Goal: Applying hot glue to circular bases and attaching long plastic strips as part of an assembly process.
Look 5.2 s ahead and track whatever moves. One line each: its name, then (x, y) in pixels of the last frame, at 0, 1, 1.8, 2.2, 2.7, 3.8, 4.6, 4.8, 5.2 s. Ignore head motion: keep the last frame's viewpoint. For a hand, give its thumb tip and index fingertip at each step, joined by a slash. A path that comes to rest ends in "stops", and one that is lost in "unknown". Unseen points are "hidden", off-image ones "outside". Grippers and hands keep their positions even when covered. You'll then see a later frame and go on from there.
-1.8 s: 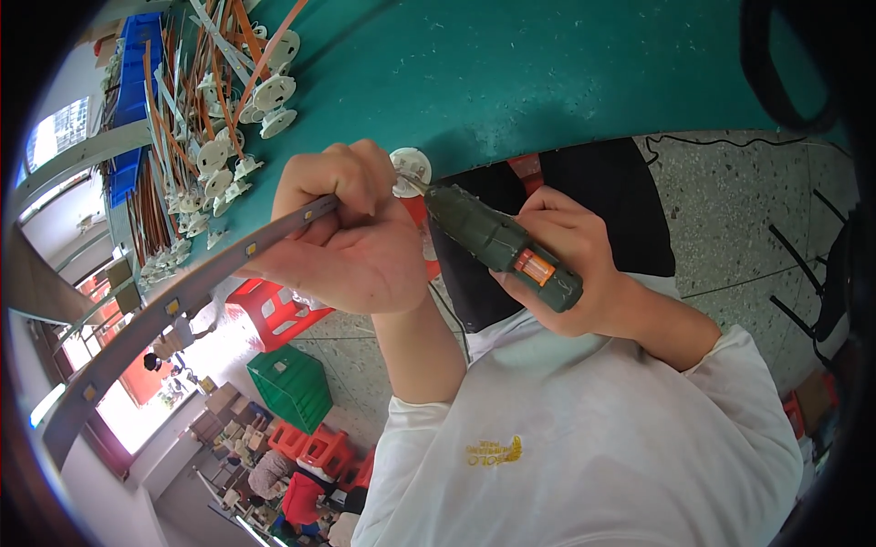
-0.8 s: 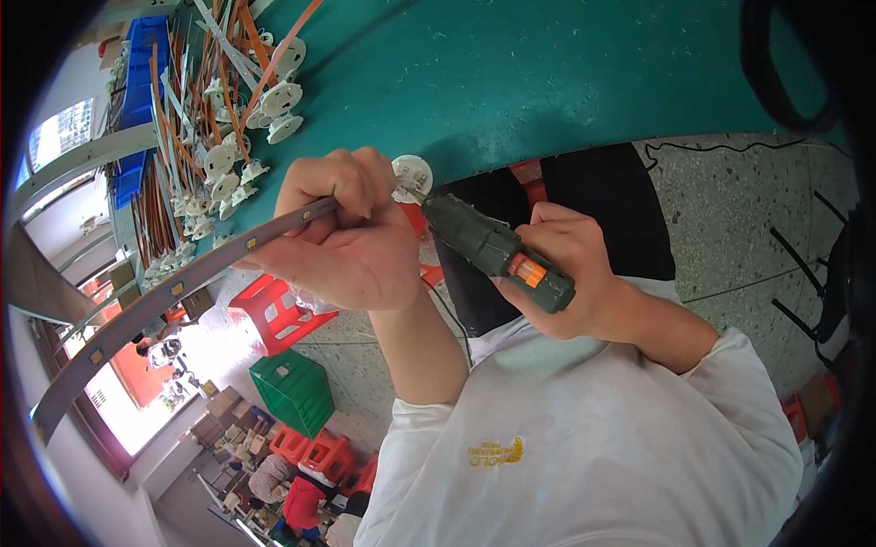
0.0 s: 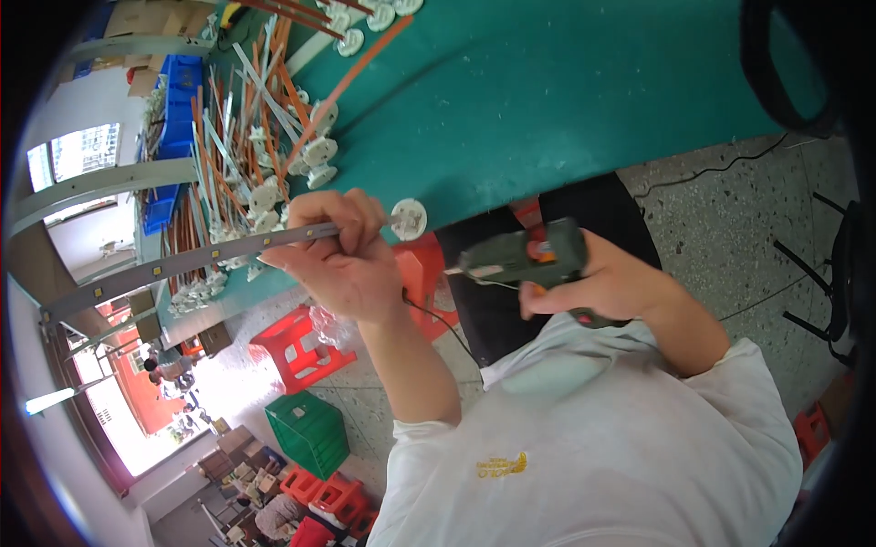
dark green hot glue gun: (527, 257) (760, 58) (766, 60) (766, 58) (741, 50) (539, 219) (531, 224) stops
LED strip with round white base: (219, 253) outside outside outside outside hidden hidden hidden hidden
LED strip with round white base: hidden hidden hidden (221, 208) (218, 286) (416, 108) (413, 121) stops
left hand: (249, 273)/(342, 219) outside (295, 157)/(283, 151) (245, 221)/(243, 223) (244, 302)/(251, 303) (436, 153)/(431, 142) stops
right hand: (543, 309)/(528, 292) (754, 62)/(734, 46) (763, 72)/(744, 53) (763, 68)/(746, 50) (736, 68)/(719, 42) (531, 258)/(530, 239) (523, 257)/(517, 238) stops

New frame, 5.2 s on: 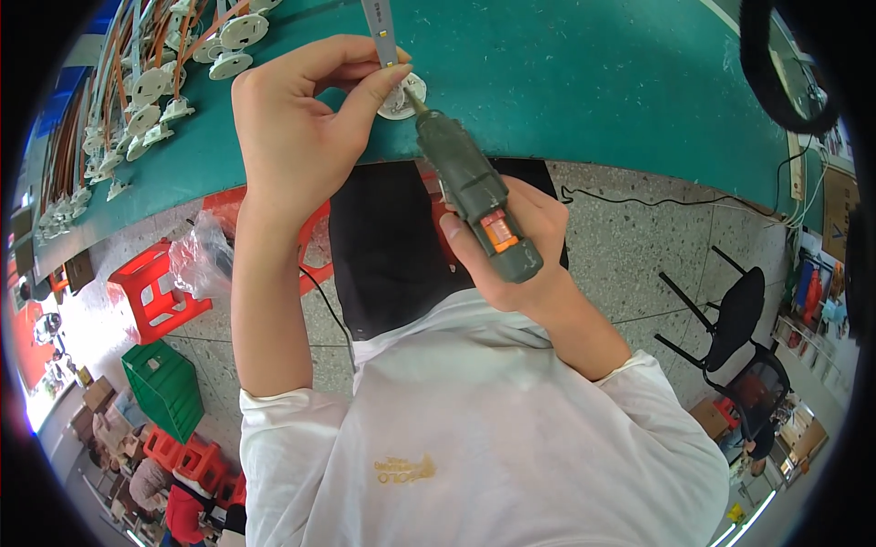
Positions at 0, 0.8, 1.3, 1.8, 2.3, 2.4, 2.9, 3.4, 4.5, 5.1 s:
dark green hot glue gun: (471, 189) (463, 183) (472, 178) (456, 176) (465, 174) (464, 173) (470, 171) (493, 164) (477, 185) (479, 186)
LED strip with round white base: (379, 21) (379, 17) outside outside outside outside outside outside outside outside
left hand: (387, 73)/(385, 56) (393, 71)/(390, 51) (396, 71)/(391, 56) (402, 38)/(389, 46) (403, 41)/(395, 52) (398, 55)/(394, 56) (370, 75)/(377, 56) (354, 63)/(351, 54) (403, 51)/(398, 42) (401, 52)/(393, 45)
right hand: (450, 218)/(453, 204) (449, 216)/(456, 210) (458, 213)/(468, 211) (446, 213)/(461, 212) (453, 212)/(472, 213) (454, 212)/(473, 215) (454, 215)/(473, 219) (470, 204)/(476, 206) (466, 218)/(476, 215) (463, 222)/(478, 220)

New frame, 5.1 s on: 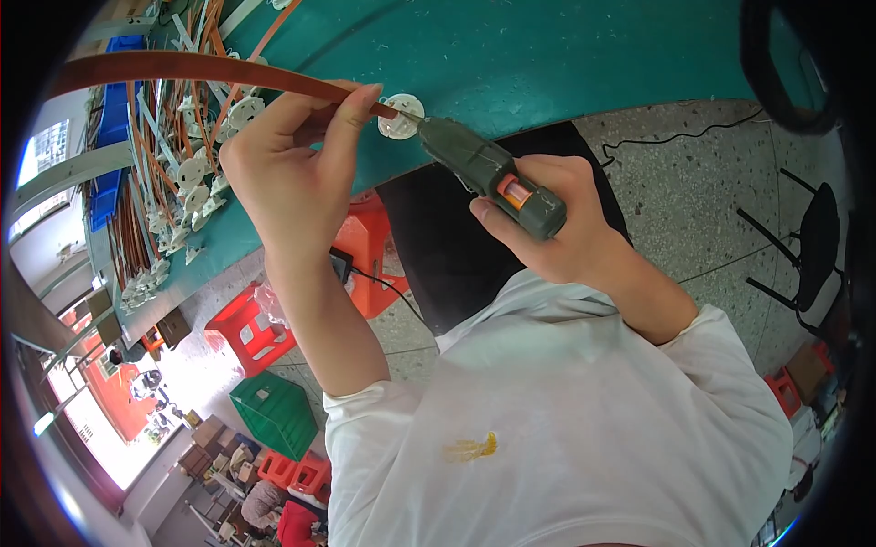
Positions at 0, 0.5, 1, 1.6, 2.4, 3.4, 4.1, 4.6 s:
dark green hot glue gun: (487, 172) (488, 171) (495, 168) (494, 172) (491, 175) (486, 175) (488, 179) (466, 128)
LED strip with round white base: (226, 70) (222, 70) (221, 69) (219, 78) (230, 60) (232, 58) (227, 64) (175, 54)
right hand: (483, 209)/(496, 203) (486, 201)/(496, 194) (494, 194)/(504, 200) (498, 198)/(507, 200) (496, 200)/(509, 203) (493, 202)/(508, 205) (496, 206)/(513, 205) (494, 187)/(501, 171)

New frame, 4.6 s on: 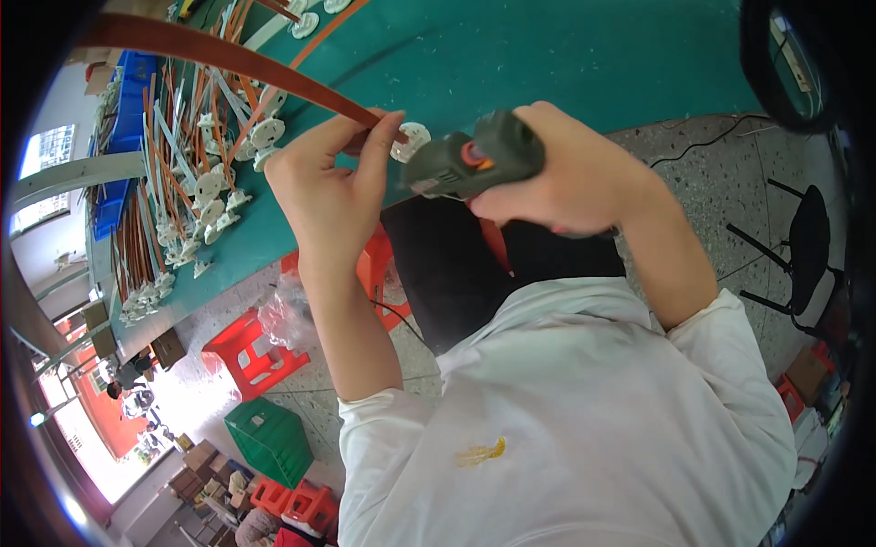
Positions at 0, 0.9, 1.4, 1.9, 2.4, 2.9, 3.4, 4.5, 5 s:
dark green hot glue gun: (472, 157) (477, 74) stops
left hand: (390, 117)/(385, 114) (485, 90)/(475, 72) (167, 214)/(181, 186) (174, 228)/(184, 194) (145, 263)/(146, 224) (102, 329)/(97, 283) (127, 488)/(93, 450) unknown
right hand: (496, 208)/(502, 195) (535, 123)/(526, 33) outside outside outside outside (679, 14)/(673, 21) unknown

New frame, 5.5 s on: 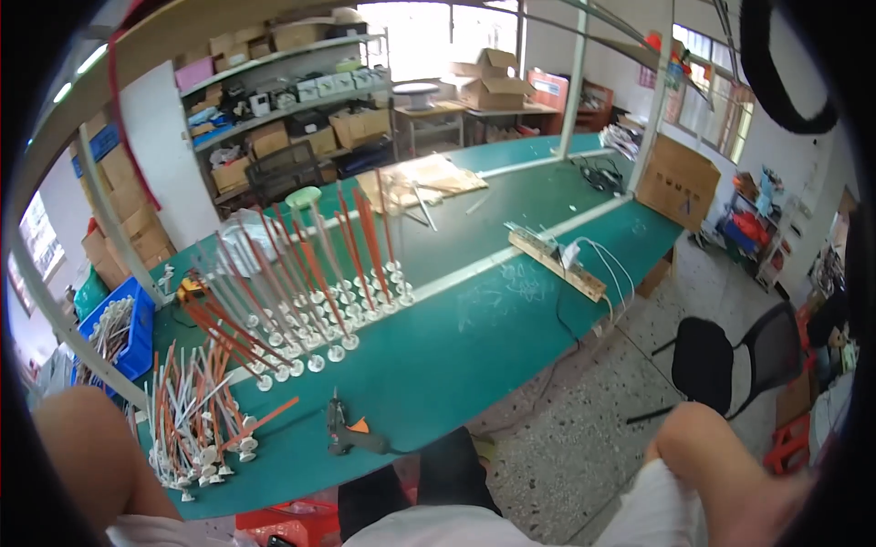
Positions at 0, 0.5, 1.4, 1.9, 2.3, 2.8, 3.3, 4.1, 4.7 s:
dark green hot glue gun: (342, 431) (342, 431) (342, 431) (342, 431) (342, 431) (342, 431) (342, 431) (354, 424) (358, 422)
translucent glue stick: hidden hidden (510, 173) (454, 302) (349, 517) (395, 417) (335, 506) (307, 491) (322, 488)
left hand: (133, 391)/(184, 343) (430, 338)/(422, 352) (447, 351)/(436, 363) (431, 432)/(428, 406) (324, 538)/(323, 537) (249, 532)/(244, 539) (364, 525)/(359, 497) (302, 502)/(305, 502) (316, 501)/(315, 499)

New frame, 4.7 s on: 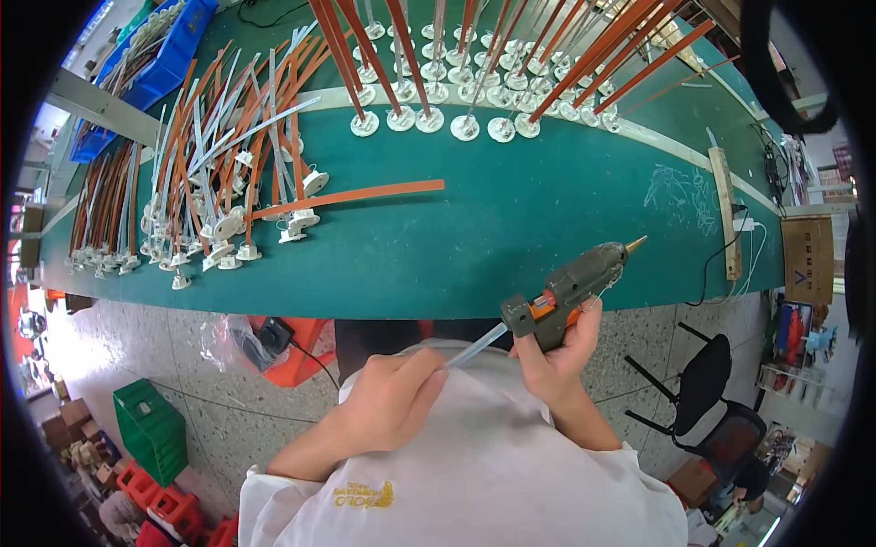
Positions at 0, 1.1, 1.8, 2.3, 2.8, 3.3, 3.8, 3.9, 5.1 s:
dark green hot glue gun: (568, 290) (579, 325) (596, 261) (645, 222) (625, 241) (626, 243) (606, 237) (582, 245) (434, 334)
LED strip with round white base: hidden hidden hidden hidden (163, 170) (157, 178) (78, 245) (75, 271) (280, 304)
translucent glue stick: (458, 358) (469, 363) (635, 367) (641, 311) (642, 329) (643, 329) (641, 337) (633, 341) (520, 403)
left hand: (438, 376)/(438, 372) (469, 374)/(467, 384) (599, 426)/(596, 413) (217, 251)/(213, 243) (160, 182)/(153, 165) (159, 189)/(154, 197) (89, 233)/(98, 228) (93, 256)/(108, 243) (376, 288)/(377, 282)
right hand: (518, 318)/(553, 292) (514, 345)/(554, 321) (589, 290)/(567, 242) (641, 257)/(630, 220) (625, 258)/(612, 235) (622, 261)/(610, 237) (594, 254)/(580, 232) (565, 267)/(559, 242) (433, 358)/(441, 346)

